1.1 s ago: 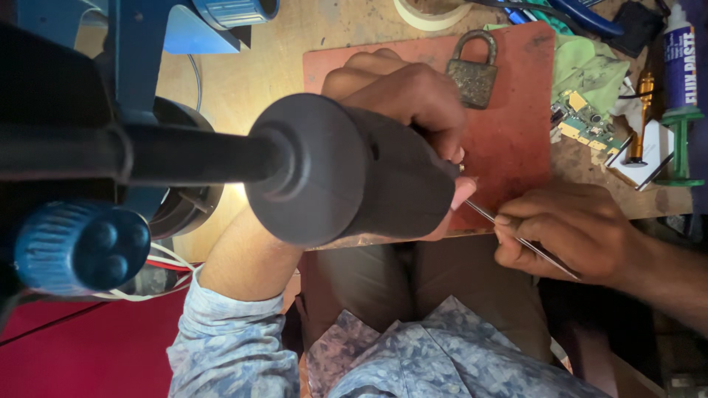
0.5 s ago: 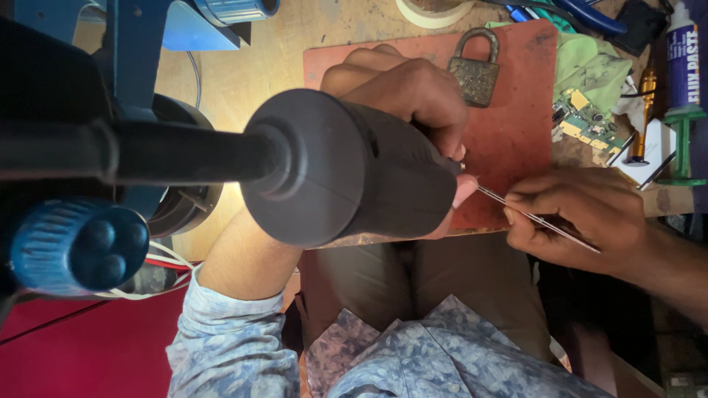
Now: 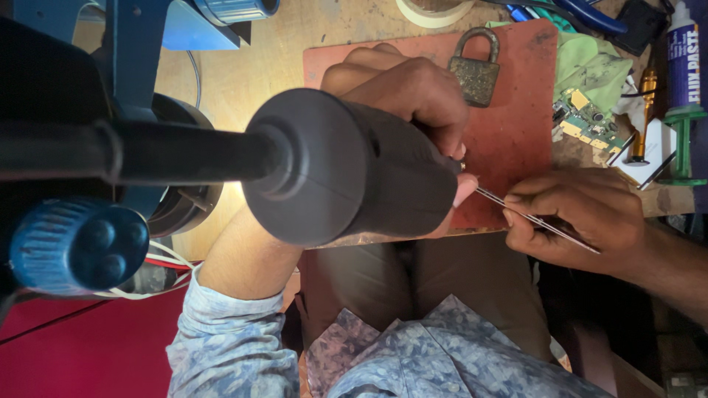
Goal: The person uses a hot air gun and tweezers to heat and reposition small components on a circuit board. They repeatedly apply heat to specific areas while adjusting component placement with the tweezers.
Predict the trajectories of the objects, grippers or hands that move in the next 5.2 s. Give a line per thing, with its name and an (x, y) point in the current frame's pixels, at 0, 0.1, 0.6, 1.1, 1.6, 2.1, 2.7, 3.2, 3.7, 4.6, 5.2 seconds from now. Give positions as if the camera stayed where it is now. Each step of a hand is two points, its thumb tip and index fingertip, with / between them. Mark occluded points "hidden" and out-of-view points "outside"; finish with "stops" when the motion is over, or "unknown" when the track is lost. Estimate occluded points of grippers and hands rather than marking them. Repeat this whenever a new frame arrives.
black hot air gun: (352, 169) (352, 168) (351, 169) (355, 169) (364, 170) (364, 170) (344, 160) (273, 147) (307, 142) (302, 164) (300, 163)
thin metal tweezers: (537, 220) (537, 220) (537, 236) (532, 232) (536, 232) (537, 233) (553, 203) (525, 198) (523, 198) (520, 202) (522, 190)
left hand: (466, 189)/(436, 149) (464, 186)/(437, 147) (467, 186)/(433, 147) (470, 188)/(434, 144) (465, 195)/(432, 151) (473, 196)/(435, 150) (466, 191)/(434, 144) (417, 165)/(372, 125) (422, 160)/(383, 124) (440, 167)/(397, 129) (437, 167)/(394, 129)
right hand: (507, 220)/(527, 206) (506, 220)/(527, 205) (511, 229)/(537, 227) (506, 226)/(538, 226) (513, 221)/(540, 220) (510, 221)/(539, 225) (531, 199)/(552, 187) (503, 198)/(519, 191) (503, 200)/(515, 190) (502, 205)/(524, 196) (506, 195)/(516, 179)

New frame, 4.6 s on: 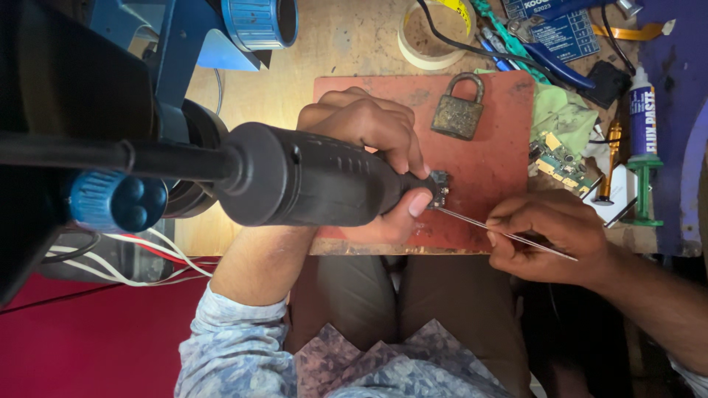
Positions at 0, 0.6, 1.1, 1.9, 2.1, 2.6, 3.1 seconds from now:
black hot air gun: (315, 179) (313, 178) (314, 177) (321, 180) (335, 184) (350, 195) (347, 188)
left hand: (430, 192)/(396, 158) (428, 193)/(394, 158) (427, 191)/(392, 155) (425, 199)/(396, 164) (431, 204)/(407, 169) (438, 212)/(419, 175) (432, 214)/(415, 175)
right hand: (489, 235)/(510, 229) (493, 227)/(503, 212) (493, 227)/(501, 211) (495, 231)/(507, 222) stops

